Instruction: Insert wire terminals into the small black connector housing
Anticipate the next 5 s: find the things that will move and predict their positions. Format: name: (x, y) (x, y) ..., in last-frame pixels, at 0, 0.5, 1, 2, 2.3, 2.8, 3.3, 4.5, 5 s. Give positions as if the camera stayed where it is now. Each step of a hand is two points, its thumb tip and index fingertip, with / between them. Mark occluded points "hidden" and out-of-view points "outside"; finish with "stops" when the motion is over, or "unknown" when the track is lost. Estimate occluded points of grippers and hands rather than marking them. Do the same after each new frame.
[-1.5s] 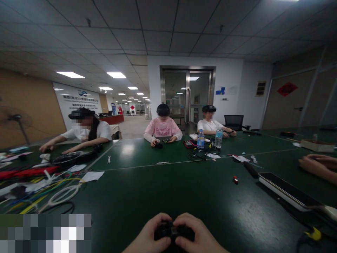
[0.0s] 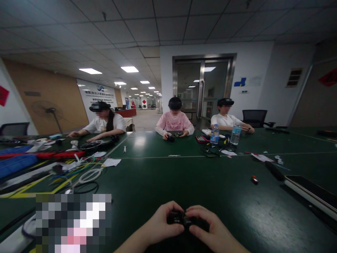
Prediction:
small wire terminal piece: (187, 221) (188, 222) (187, 223) (188, 223) (188, 222) (188, 223) (188, 224) (192, 211) (199, 201)
right hand: (190, 228)/(185, 218) (191, 228)/(186, 219) (190, 230)/(187, 222) (191, 233)/(186, 223) (191, 232)/(187, 223) (191, 233)/(186, 224) (191, 233)/(185, 224) (193, 214)/(190, 209) (202, 200)/(198, 196)

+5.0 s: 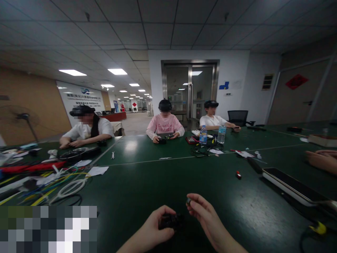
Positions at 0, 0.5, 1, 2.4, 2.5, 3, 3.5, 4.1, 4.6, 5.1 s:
small wire terminal piece: (188, 201) (188, 202) (188, 201) (178, 223) (178, 224) (178, 224) (178, 223) (177, 223) (177, 225) hidden
left hand: (175, 237)/(176, 218) (175, 236)/(177, 218) (174, 235)/(176, 217) (175, 236)/(178, 218) (176, 236)/(178, 218) (175, 236)/(177, 218) (176, 233)/(178, 217) (177, 228)/(178, 218) (173, 232)/(178, 221) (170, 237)/(178, 226)
right hand: (190, 200)/(187, 197) (190, 201)/(187, 197) (190, 201)/(187, 197) (181, 230)/(176, 221) (181, 231)/(177, 222) (182, 231)/(176, 225) (183, 234)/(174, 220) (181, 229)/(173, 219) (181, 229)/(173, 224) (182, 236)/(173, 229)

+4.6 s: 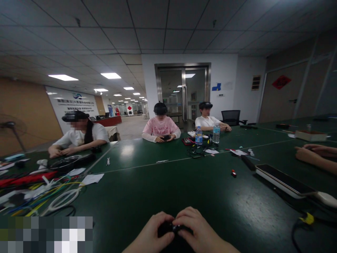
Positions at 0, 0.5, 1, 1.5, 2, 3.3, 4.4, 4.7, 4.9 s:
small wire terminal piece: (175, 228) hidden hidden hidden hidden hidden (177, 231) (178, 221) (188, 198)
left hand: (172, 236)/(176, 225) (170, 242)/(177, 229) (169, 242)/(173, 230) (168, 243)/(174, 232) (168, 241)/(173, 233) (168, 242)/(173, 231) (171, 243)/(173, 227) stops
right hand: (180, 233)/(172, 228) (181, 240)/(172, 233) (178, 242)/(171, 232) (179, 242)/(172, 233) (180, 244)/(172, 231) (180, 241)/(173, 232) (180, 237)/(174, 231) (181, 223)/(177, 217) (189, 202)/(187, 194)

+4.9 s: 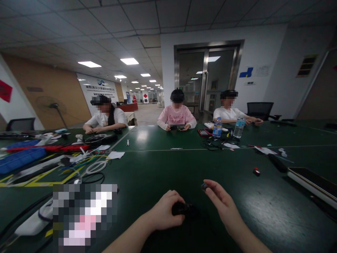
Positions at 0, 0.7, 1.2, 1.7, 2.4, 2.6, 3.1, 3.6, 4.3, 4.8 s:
black connector housing: (183, 209) (184, 210) (183, 209) (181, 207) (181, 206) (181, 201) (184, 203) (184, 206) stops
small wire terminal piece: (204, 186) (212, 184) (212, 184) (212, 184) (211, 185) (208, 184) (204, 181) (195, 203) (192, 207) (190, 207)
left hand: (182, 220)/(186, 209) (181, 218)/(187, 208) (180, 219)/(188, 209) (179, 216)/(185, 204) (179, 216)/(186, 201) (180, 213)/(186, 198) (186, 215)/(189, 200) (187, 220)/(190, 202) (189, 217)/(189, 201) (189, 218)/(191, 203)
right hand: (205, 190)/(203, 183) (215, 184)/(211, 179) (215, 184)/(212, 179) (214, 185)/(212, 179) (212, 186)/(211, 180) (210, 186)/(210, 181) (206, 184)/(203, 177) (195, 207)/(192, 202) (196, 214)/(189, 201) (195, 213)/(188, 207)

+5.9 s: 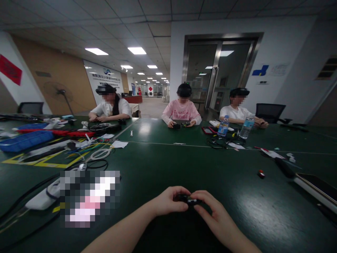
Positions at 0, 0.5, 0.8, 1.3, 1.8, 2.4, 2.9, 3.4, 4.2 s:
small wire terminal piece: (192, 202) (192, 201) (191, 204) (191, 204) (190, 202) (190, 203) (191, 202) (193, 199) (208, 190)
right hand: (196, 206)/(189, 198) (195, 207)/(190, 193) (193, 207)/(188, 200) (193, 207)/(189, 199) (191, 204)/(187, 197) (191, 205)/(187, 201) (191, 204)/(187, 200) (192, 202)/(189, 197) (210, 190)/(207, 184)

